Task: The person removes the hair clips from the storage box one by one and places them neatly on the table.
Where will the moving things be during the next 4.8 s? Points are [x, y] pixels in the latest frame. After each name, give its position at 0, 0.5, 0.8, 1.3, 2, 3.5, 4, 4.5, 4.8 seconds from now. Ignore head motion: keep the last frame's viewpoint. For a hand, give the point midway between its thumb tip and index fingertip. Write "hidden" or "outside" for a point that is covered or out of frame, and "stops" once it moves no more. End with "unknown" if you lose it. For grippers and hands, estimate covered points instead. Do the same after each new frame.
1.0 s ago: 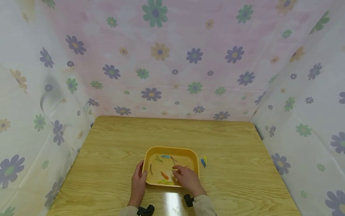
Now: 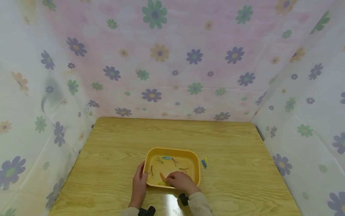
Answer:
yellow hair clip: [167, 185] [165, 182] [165, 180] [163, 178] [171, 161] [191, 155] [195, 155] [200, 157] [203, 159]
right hand: [168, 182] [166, 185] [165, 186] [169, 180] [176, 166] [195, 159] [199, 160] [204, 162] [207, 163]

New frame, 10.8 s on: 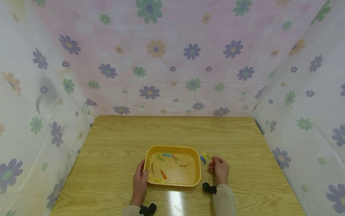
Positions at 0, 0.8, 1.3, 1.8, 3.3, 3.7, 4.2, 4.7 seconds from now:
right hand: [217, 158] [217, 159] [212, 157] [206, 155] [191, 158] [188, 161] [183, 164] [183, 165]

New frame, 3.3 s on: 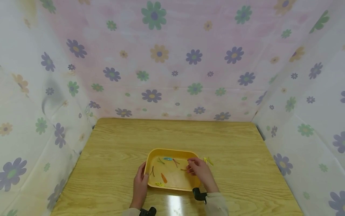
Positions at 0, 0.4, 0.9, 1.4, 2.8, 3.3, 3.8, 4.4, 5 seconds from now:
right hand: [192, 161] [189, 164] [184, 168] [184, 168] [184, 175] [184, 172] [184, 173] [183, 175] [184, 178]

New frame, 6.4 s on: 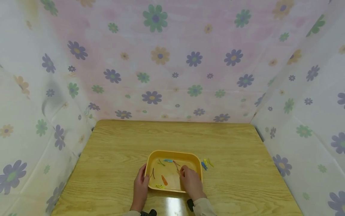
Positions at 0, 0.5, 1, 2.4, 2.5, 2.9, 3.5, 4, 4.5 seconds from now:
orange hair clip: [178, 172] [177, 172] [178, 170] [183, 164] [183, 164] [183, 164] [184, 163] [190, 162] [198, 159]
right hand: [184, 174] [184, 174] [184, 174] [186, 168] [185, 168] [186, 168] [187, 167] [193, 164] [200, 163]

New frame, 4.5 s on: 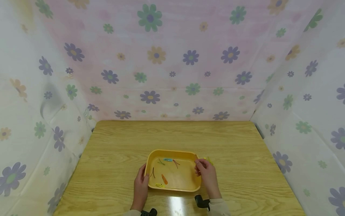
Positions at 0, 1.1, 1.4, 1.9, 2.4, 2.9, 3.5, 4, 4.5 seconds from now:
orange hair clip: [197, 158] [207, 158] [209, 159] [211, 163] [211, 166] [213, 164] [214, 164] [214, 163] [214, 160]
right hand: [199, 162] [209, 162] [211, 163] [214, 167] [214, 169] [215, 168] [217, 167] [216, 167] [217, 164]

